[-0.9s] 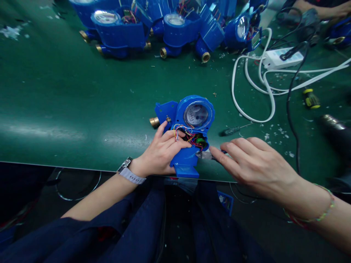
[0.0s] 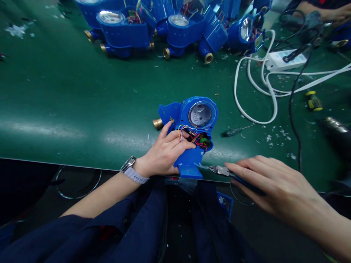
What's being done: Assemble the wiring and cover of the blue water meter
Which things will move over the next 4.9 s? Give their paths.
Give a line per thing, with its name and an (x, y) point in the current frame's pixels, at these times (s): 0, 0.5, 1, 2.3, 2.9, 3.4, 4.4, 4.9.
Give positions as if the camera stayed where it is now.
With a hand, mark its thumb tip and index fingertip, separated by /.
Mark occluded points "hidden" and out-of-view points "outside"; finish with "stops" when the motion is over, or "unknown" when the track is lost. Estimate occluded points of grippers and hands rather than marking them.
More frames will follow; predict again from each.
blue-handled cutting pliers: (229, 174) (227, 168) (219, 166) (217, 167) (215, 171) (240, 168) (214, 168) (214, 167)
blue water meter with exposed wiring: (190, 132) (193, 132) (198, 132) stops
small blue wired cover box: (189, 157) (190, 157) (193, 156) (200, 155) (192, 152) stops
left hand: (191, 165)/(194, 148) (191, 165)/(195, 146) (195, 165)/(197, 145) (198, 189)/(197, 145) (195, 152)/(197, 147) (192, 153)/(194, 148) (195, 151)/(196, 148) (195, 151)/(196, 148)
right hand: (237, 177)/(226, 167) (229, 176)/(228, 157) (222, 172)/(219, 155) (214, 173)/(216, 155) (210, 175)/(211, 158) (240, 173)/(240, 158) (213, 171)/(212, 157) (210, 171)/(212, 155)

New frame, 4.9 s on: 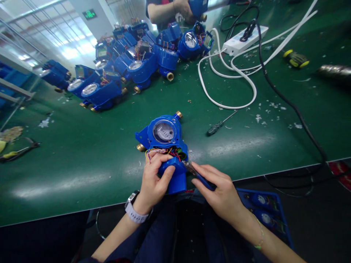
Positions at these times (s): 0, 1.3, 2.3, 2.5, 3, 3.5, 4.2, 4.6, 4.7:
right hand: (195, 178)/(189, 163) (198, 173)/(194, 160) (201, 180)/(196, 165) (199, 177)/(193, 164) (196, 177)/(190, 164) (197, 176)/(192, 162) (195, 177)/(189, 164) (198, 175)/(193, 163) (199, 172)/(195, 160)

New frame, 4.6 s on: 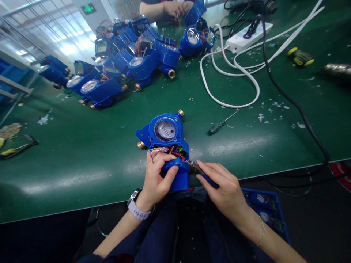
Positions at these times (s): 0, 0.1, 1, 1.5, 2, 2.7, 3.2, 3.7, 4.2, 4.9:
blue-handled cutting pliers: (201, 172) (203, 169) (202, 169) (200, 169) (198, 171) (199, 171) (212, 169) (199, 169) (200, 170) (227, 149)
left hand: (175, 164)/(177, 162) (175, 164)/(177, 162) (175, 164)/(177, 161) (175, 166)/(173, 152) (175, 159)/(187, 159) (181, 155)/(180, 161) (178, 152)/(179, 158) (178, 154)/(177, 160) (178, 155)/(179, 160) (146, 169)/(150, 171)
right hand: (200, 174)/(195, 162) (201, 172)/(198, 159) (202, 169)/(198, 158) (199, 170)/(195, 159) (199, 170)/(194, 161) (202, 170)/(195, 163) (212, 171)/(208, 161) (198, 172)/(193, 160) (200, 171)/(195, 160) (219, 153)/(221, 138)

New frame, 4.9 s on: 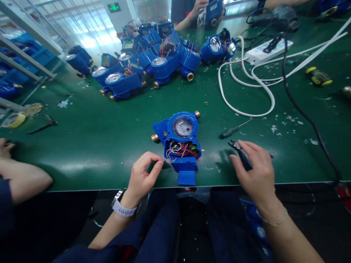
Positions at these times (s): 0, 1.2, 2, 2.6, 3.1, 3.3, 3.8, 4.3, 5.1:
blue-handled cutting pliers: (241, 153) (248, 152) (198, 167) (198, 162) (196, 163) (196, 162) (198, 163) (205, 169) (200, 169)
small blue wired cover box: (186, 164) (181, 165) (177, 164) (175, 163) (174, 164) (175, 164) (175, 165) (176, 170) (177, 168)
left hand: (160, 160)/(163, 163) (174, 168)/(174, 164) (178, 167)/(176, 164) (178, 167)/(177, 162) (177, 166)/(176, 162) (177, 166)/(176, 161) (179, 167)/(178, 161) (186, 170)/(184, 165) (184, 170)/(184, 163)
right hand: (231, 155)/(235, 141) (248, 156)/(248, 147) (202, 171)/(195, 159) (204, 164)/(193, 156) (204, 163)/(194, 158) (203, 164)/(193, 158) (207, 167)/(195, 157) (214, 178)/(203, 166) (205, 176)/(194, 161)

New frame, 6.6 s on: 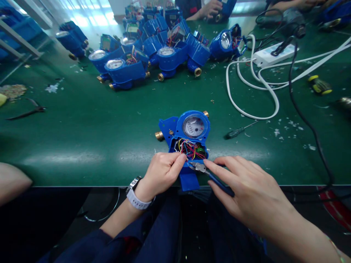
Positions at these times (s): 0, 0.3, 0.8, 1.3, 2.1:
blue-handled cutting pliers: (208, 172) (207, 172) (214, 170) (218, 175) (216, 170)
left hand: (184, 155)/(175, 171) (183, 156)/(174, 172) (186, 159)/(179, 172) (193, 169)/(190, 165) (194, 167)/(194, 165)
right hand: (213, 178)/(205, 163) (213, 179)/(203, 165) (220, 173)/(212, 165) (224, 178)/(215, 164) (231, 172)/(222, 173)

